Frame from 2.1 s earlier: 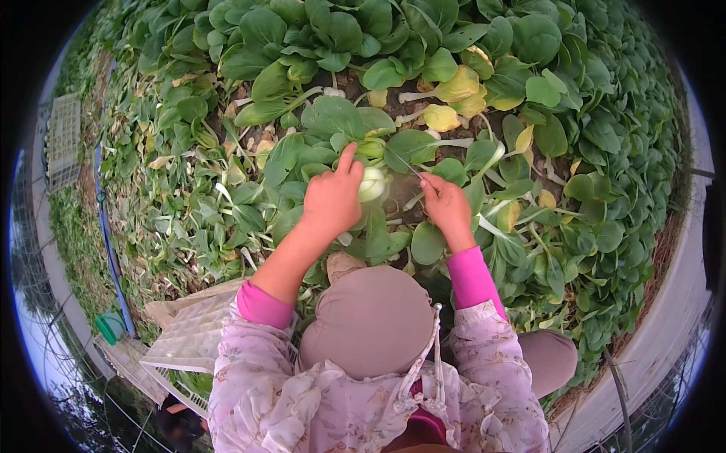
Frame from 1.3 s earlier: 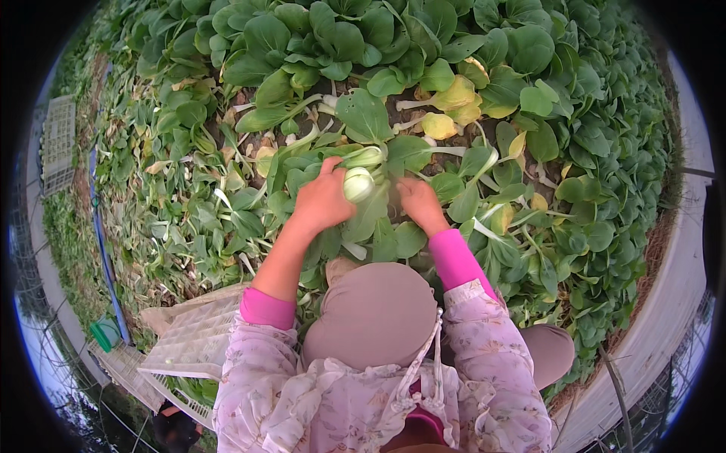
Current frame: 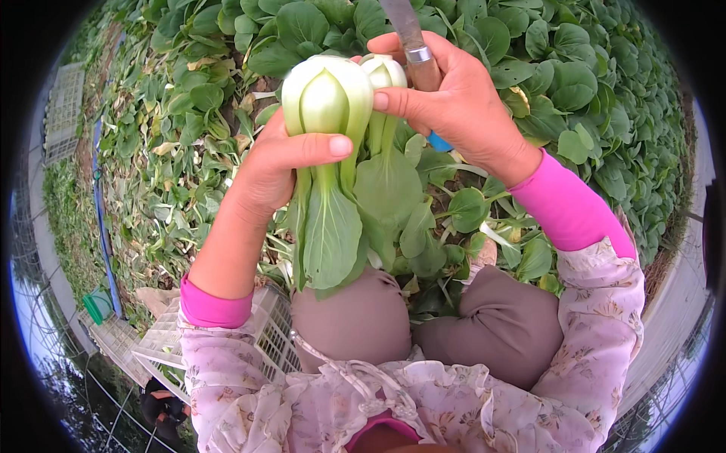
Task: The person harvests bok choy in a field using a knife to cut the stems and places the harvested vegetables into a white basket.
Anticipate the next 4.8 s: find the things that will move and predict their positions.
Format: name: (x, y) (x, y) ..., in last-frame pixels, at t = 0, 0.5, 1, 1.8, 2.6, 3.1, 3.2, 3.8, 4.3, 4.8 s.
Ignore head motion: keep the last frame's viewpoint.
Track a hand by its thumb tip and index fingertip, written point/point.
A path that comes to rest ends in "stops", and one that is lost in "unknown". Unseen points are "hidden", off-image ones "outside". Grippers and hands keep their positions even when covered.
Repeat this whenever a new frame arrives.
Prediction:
knife with blue handle: (415, 50) (403, 95) (447, 88) (429, 116) (472, 119) (499, 126) (497, 127) (434, 191) (435, 194) (442, 186)
bunch of bok choy: (327, 142) (361, 182) (307, 184) (368, 197) (373, 183) (442, 212) (445, 204) (385, 238) (381, 248) (375, 242)
small bok choy: (383, 130) (407, 164) (446, 163) (424, 192) (472, 200) (472, 197) hidden hidden hidden hidden
left hand: (348, 140)/(358, 80) (375, 185)/(365, 122) (327, 173)/(312, 121) (382, 180)/(369, 127) (375, 203)/(368, 140) (470, 217)/(440, 141) (476, 216)/(450, 143) (380, 264)/(375, 224) (378, 273)/(377, 232) (370, 267)/(375, 217)
right hand: (370, 100)/(371, 52) (407, 150)/(390, 110) (434, 142)/(432, 104) (408, 177)/(399, 129) (463, 201)/(438, 153) (482, 153)/(463, 144) (498, 145)/(461, 147) (448, 198)/(441, 190) (443, 198)/(435, 195) (447, 189)/(442, 181)

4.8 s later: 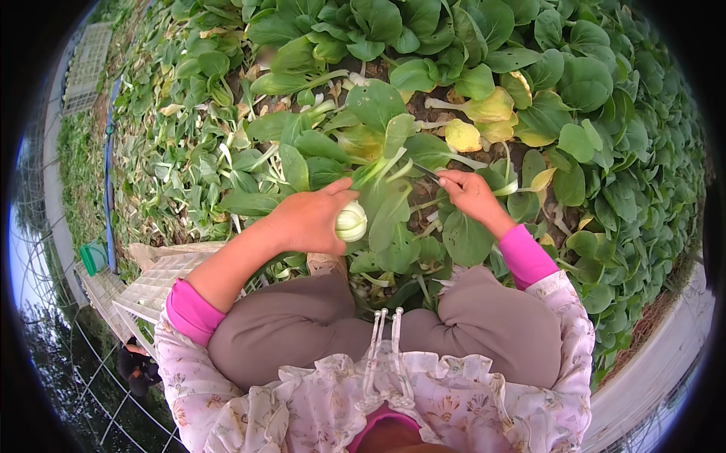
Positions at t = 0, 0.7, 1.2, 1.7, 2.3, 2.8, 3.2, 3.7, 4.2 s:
knife with blue handle: (434, 177) (517, 116) (504, 123) (418, 184) (401, 180) (396, 182) (405, 185) (453, 121) (458, 118)
bunch of bok choy: (347, 222) (366, 224) (348, 161) (355, 233) (361, 238) (353, 231) (343, 225) (342, 226) (365, 222)
small bok choy: (372, 172) (448, 149) (392, 133) hidden hidden hidden hidden hidden hidden
small bok choy: hidden hidden hidden (371, 192) (371, 192) (371, 192) (370, 193) (413, 163) (412, 162)
left hand: (336, 247)/(352, 196) (356, 248)/(390, 171) (383, 178)/(368, 89) (346, 255)/(355, 221) (358, 262)/(366, 228) (354, 258)/(364, 236) (334, 252)/(354, 216) (331, 271)/(383, 193) (346, 266)/(409, 192)
right hand: (439, 181)/(436, 172) (478, 146)/(483, 115) (487, 150)/(474, 130) (433, 189)/(427, 182) (412, 188)/(414, 186) (418, 198)/(417, 198) (429, 194)/(427, 192) (438, 162)/(433, 121) (438, 165)/(434, 129)

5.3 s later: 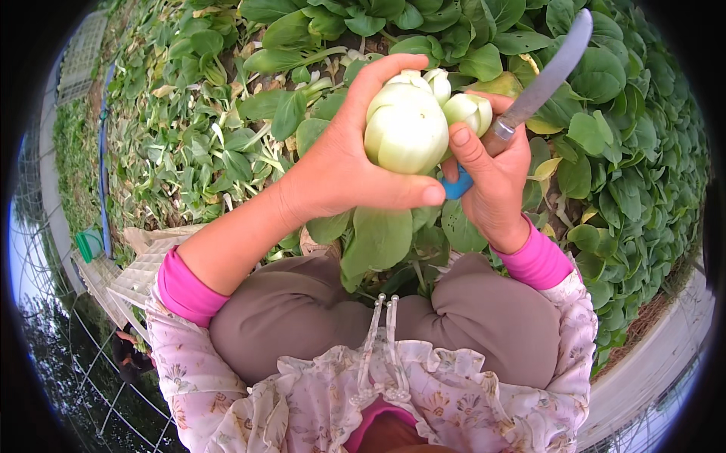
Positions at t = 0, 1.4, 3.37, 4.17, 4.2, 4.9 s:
knife with blue handle: (520, 111) (425, 181) (529, 93) (492, 103) (491, 104) (439, 120)
bunch of bok choy: (399, 153) (364, 230) (356, 223) (371, 176) (373, 177) (348, 167)
small bok choy: hidden (385, 195) (449, 140) (425, 158) (424, 158) (395, 167)
left hand: (436, 185)/(413, 58) (364, 255)/(373, 220) (331, 258)/(398, 175) (350, 142)/(392, 99) (356, 144)/(393, 99) (354, 179)/(359, 103)
right hand: (461, 119)/(462, 96) (447, 190)/(437, 177) (491, 133)/(496, 100) (451, 124)/(451, 108) (448, 122)/(447, 107) (431, 139)/(435, 121)

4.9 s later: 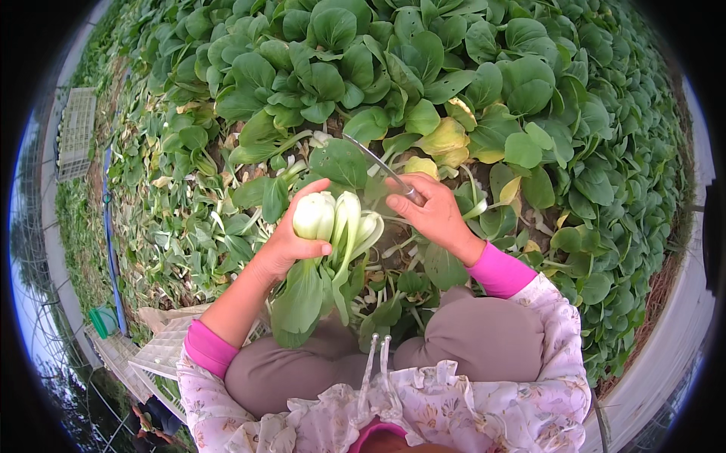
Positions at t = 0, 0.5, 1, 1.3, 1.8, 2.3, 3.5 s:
knife with blue handle: (397, 181) (438, 173) (427, 168) (418, 166) (414, 162) (427, 174) (463, 153)
bunch of bok choy: (327, 240) (400, 195) (388, 176) (370, 160) (367, 161) (374, 176) (406, 227)
small bok choy: hidden (389, 121) (389, 121) (384, 115) (381, 119) (392, 127) (435, 230)
left hand: (331, 249)/(328, 183) (374, 199)/(402, 157) (365, 173)/(389, 141) (351, 160)/(365, 124) (352, 164)/(360, 126) (356, 187)/(372, 144) (424, 228)/(402, 172)
right hand: (393, 200)/(395, 182) (440, 174)/(437, 165) (424, 165)/(423, 154) (415, 160)/(413, 152) (414, 159)/(408, 156) (420, 175)/(422, 164) (445, 172)/(443, 164)

